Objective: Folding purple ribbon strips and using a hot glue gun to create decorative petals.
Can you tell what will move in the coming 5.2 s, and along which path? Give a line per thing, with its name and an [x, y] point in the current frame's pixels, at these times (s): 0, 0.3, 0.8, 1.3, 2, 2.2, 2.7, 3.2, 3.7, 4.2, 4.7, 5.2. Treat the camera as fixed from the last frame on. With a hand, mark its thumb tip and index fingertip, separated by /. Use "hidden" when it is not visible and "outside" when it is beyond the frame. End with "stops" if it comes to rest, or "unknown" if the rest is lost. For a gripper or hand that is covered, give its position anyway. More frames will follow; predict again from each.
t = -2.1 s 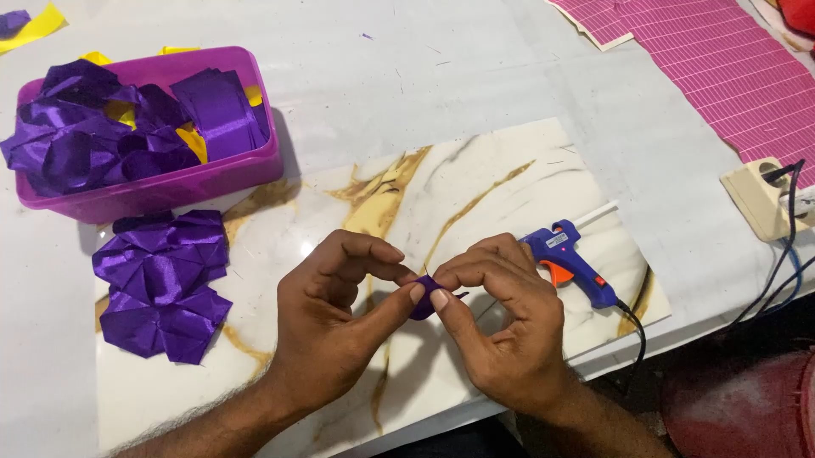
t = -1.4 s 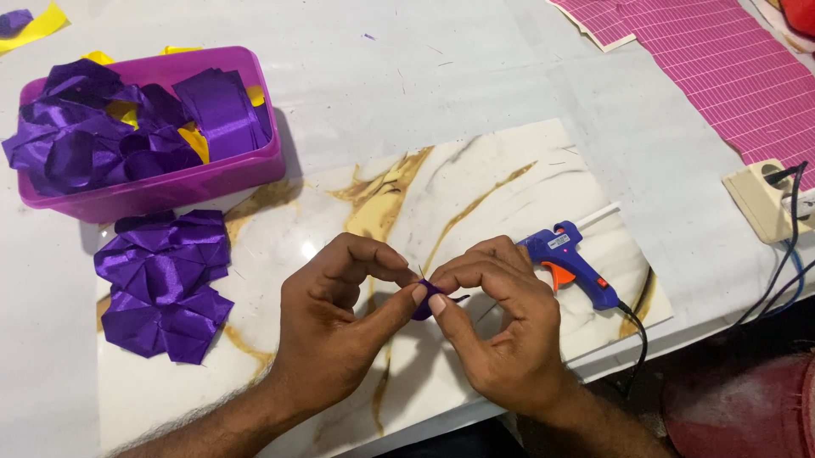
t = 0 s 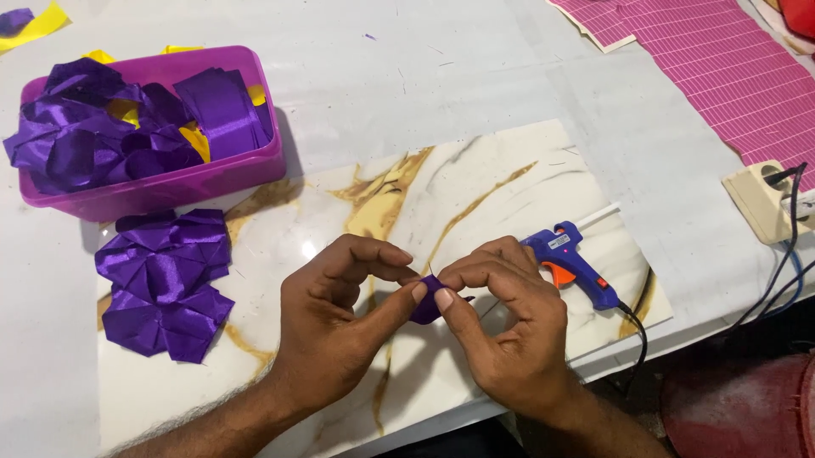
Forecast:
folded purple ribbon petal: [428, 299] [431, 297] [431, 296] [431, 298] [418, 277] [413, 268] [405, 257] [392, 238] [202, 233] [137, 261] [116, 256] [116, 256]
left hand: [420, 287]/[404, 262] [423, 291]/[407, 265] [420, 287]/[404, 266] [425, 289]/[409, 274] [399, 261]/[383, 241] [391, 254]/[375, 234] [376, 244]/[386, 230] [379, 237]/[370, 213] [174, 222]/[170, 185] [127, 274]/[123, 242] [108, 187]/[83, 176] [239, 170]/[186, 189]
right hand: [440, 291]/[442, 295] [444, 284]/[446, 297] [440, 291]/[445, 286] [438, 283]/[440, 290] [467, 271]/[468, 254] [478, 283]/[486, 293] [493, 333]/[476, 340] [496, 349]/[476, 345] [486, 322]/[496, 331] [491, 324]/[505, 330] [516, 320]/[513, 332] [541, 334]/[548, 322]

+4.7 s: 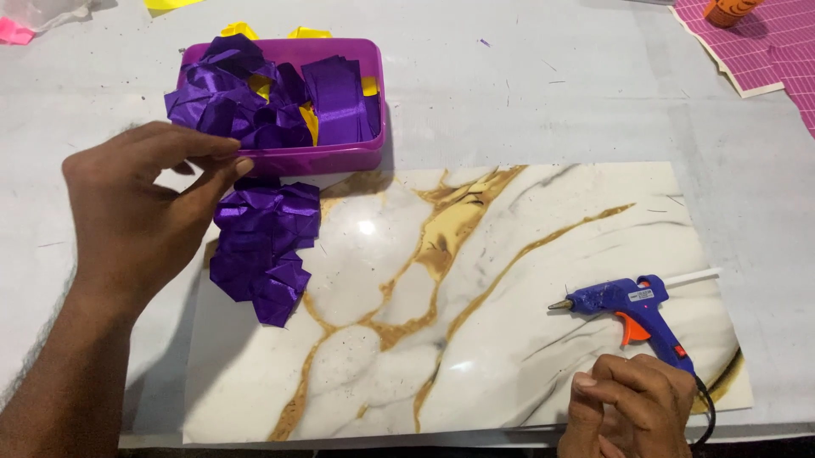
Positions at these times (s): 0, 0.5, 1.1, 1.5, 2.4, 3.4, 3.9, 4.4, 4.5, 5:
purple satin ribbon strip: hidden [341, 97] [332, 99] [353, 181] [445, 314] [443, 287] [426, 268] [435, 273] [448, 268] [460, 270]
left hand: [251, 156]/[236, 144] [349, 156]/[303, 166] [325, 107]/[308, 97] [346, 168]/[334, 166] [468, 337]/[455, 300] [480, 324]/[477, 305] [458, 305]/[453, 267] [451, 298]/[455, 268] [426, 278]/[433, 230] [477, 344]/[483, 293]
right hand: [585, 368]/[579, 379] [612, 391]/[625, 382] [569, 376]/[586, 381] [539, 390]/[530, 394] [503, 368]/[480, 343] [495, 350]/[517, 325] [502, 333]/[524, 308] [495, 319]/[513, 299] [501, 316]/[522, 297] [500, 322]/[519, 307]

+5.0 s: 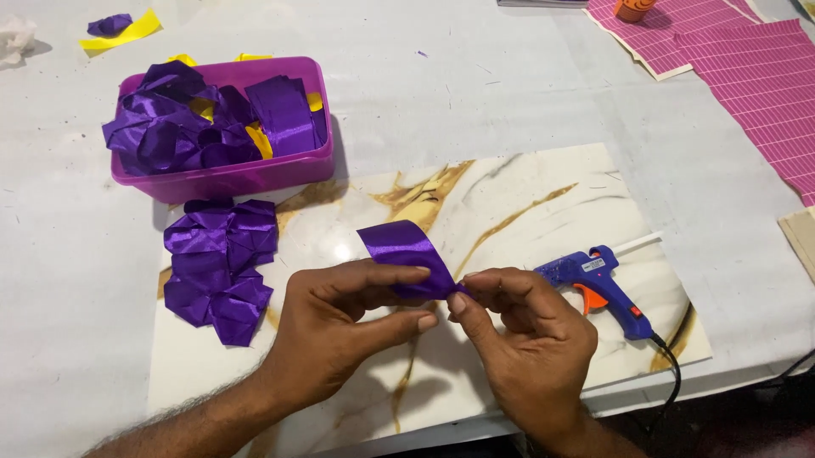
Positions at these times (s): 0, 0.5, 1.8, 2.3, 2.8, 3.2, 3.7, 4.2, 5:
purple satin ribbon strip: [411, 258] [382, 247] [380, 253] [379, 251] [381, 252] [384, 252] [386, 253] [396, 260] [431, 275]
left hand: [431, 322]/[431, 273] [399, 281]/[395, 256] [407, 299]/[409, 283] [402, 291]/[400, 269] [404, 293]/[404, 274] [404, 294]/[406, 277] [407, 293]/[410, 269] [414, 288]/[415, 259] [447, 296]/[444, 268]
right hand: [455, 302]/[470, 284] [472, 295]/[463, 290] [424, 306]/[419, 297] [415, 312]/[415, 312] [414, 315]/[417, 303] [410, 314]/[408, 312] [412, 315]/[410, 312] [478, 310]/[488, 297] [459, 316]/[468, 296]

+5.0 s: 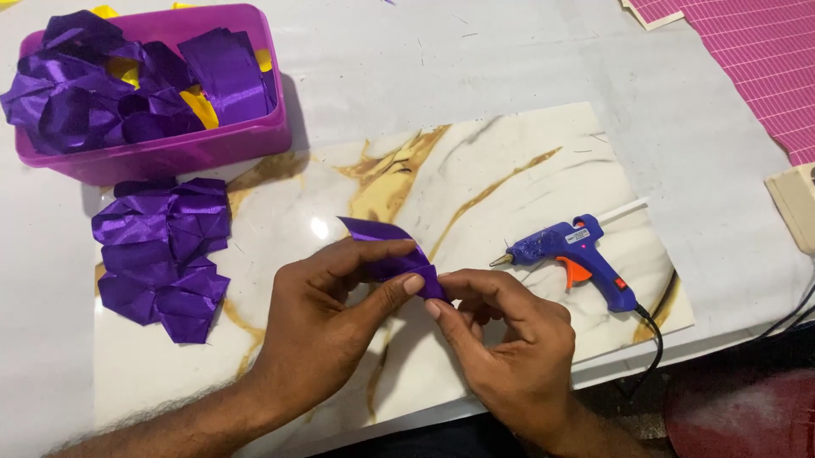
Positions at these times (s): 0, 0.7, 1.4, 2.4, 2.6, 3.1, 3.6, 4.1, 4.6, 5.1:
purple satin ribbon strip: [400, 258] [393, 271] [401, 278] [401, 278] [403, 277] [402, 277] [399, 272] [395, 275] [388, 272] [388, 276]
left hand: [418, 282]/[414, 249] [414, 296]/[403, 309] [409, 308]/[409, 309] [404, 305]/[410, 307] [408, 306]/[414, 305] [408, 304]/[414, 306] [409, 301]/[412, 290] [411, 301]/[405, 286] [397, 363]/[416, 325] [414, 376]/[411, 318]
right hand: [432, 302]/[442, 280] [423, 308]/[428, 298] [425, 331]/[437, 310] [424, 341]/[433, 323] [421, 341]/[430, 321] [420, 345]/[428, 327] [420, 347]/[429, 328] [418, 351]/[428, 334] [416, 362]/[428, 326] [425, 360]/[422, 326]

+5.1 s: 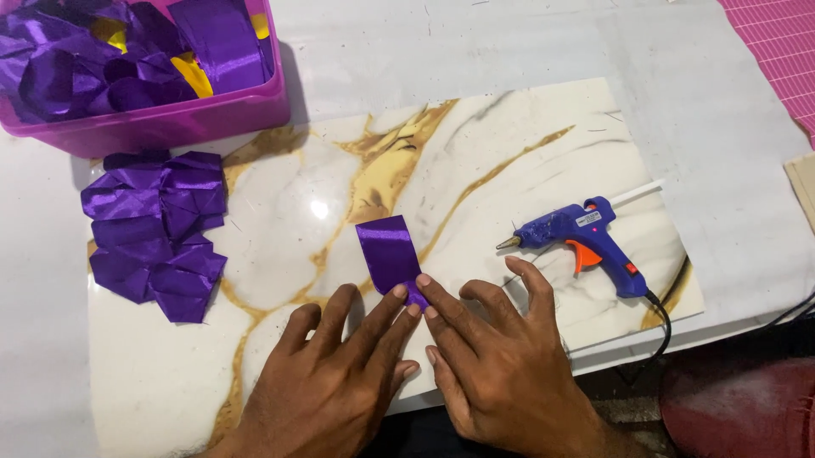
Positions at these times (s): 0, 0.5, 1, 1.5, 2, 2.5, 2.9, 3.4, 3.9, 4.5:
left hand: [416, 360]/[414, 302] [431, 376]/[415, 306] [438, 386]/[414, 307] [442, 407]/[419, 305] [445, 411]/[416, 306] [443, 418]/[428, 310] [450, 425]/[426, 306] [458, 449]/[426, 305] [462, 440]/[421, 303] [415, 349]/[423, 302]

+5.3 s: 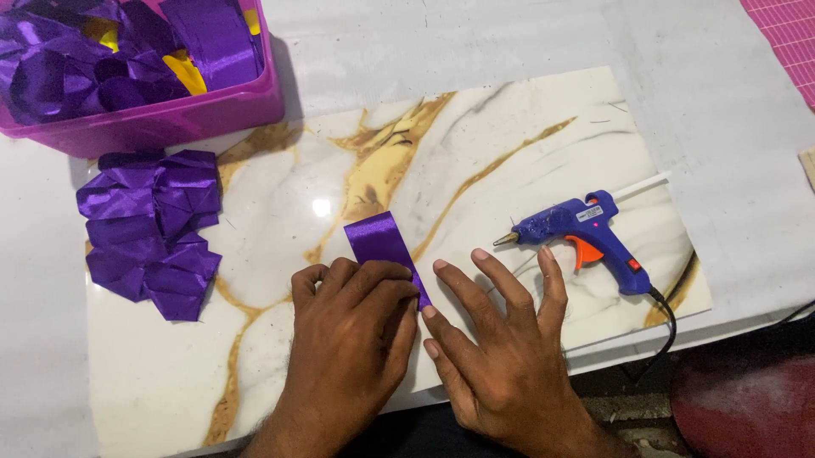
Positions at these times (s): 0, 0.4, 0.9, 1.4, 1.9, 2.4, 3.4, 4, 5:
blue hot glue gun: [583, 224] [583, 224] [583, 224] [583, 224] [584, 226] [507, 258] stops
left hand: [411, 303]/[414, 301] [410, 301]/[412, 277] [404, 303]/[402, 300] stops
right hand: [430, 339]/[432, 321] [431, 339]/[430, 321] [428, 342]/[430, 321] [575, 257]/[636, 227] [579, 251]/[629, 232] [516, 267]/[555, 255] [522, 269]/[555, 260] [522, 270]/[550, 260] [518, 272]/[549, 264]

